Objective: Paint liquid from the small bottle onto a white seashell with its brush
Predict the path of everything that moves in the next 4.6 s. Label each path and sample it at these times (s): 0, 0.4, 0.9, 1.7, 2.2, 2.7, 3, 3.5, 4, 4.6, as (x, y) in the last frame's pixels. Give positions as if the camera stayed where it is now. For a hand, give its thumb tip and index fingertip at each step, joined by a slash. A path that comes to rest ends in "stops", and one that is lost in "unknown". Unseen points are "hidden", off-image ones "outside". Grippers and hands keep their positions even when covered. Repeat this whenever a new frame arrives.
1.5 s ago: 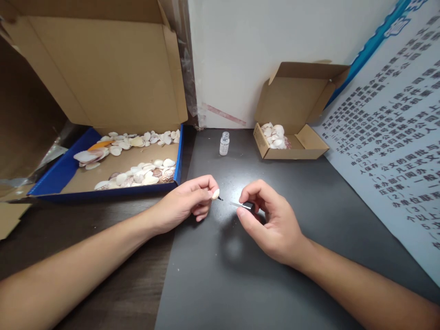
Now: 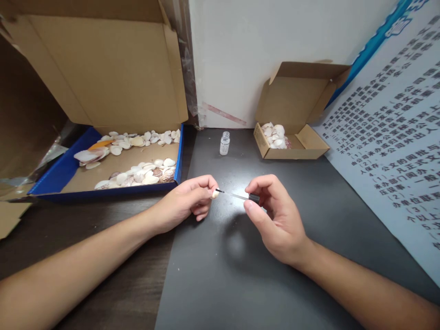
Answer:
right hand: (242, 204)/(247, 196) (241, 206)/(245, 197) (239, 206)/(243, 201) (236, 209)/(242, 205) (238, 206)/(243, 202) (240, 208)/(245, 202) (239, 208)/(245, 203) (241, 210)/(245, 208) (240, 209)/(244, 207) (239, 208)/(244, 203)

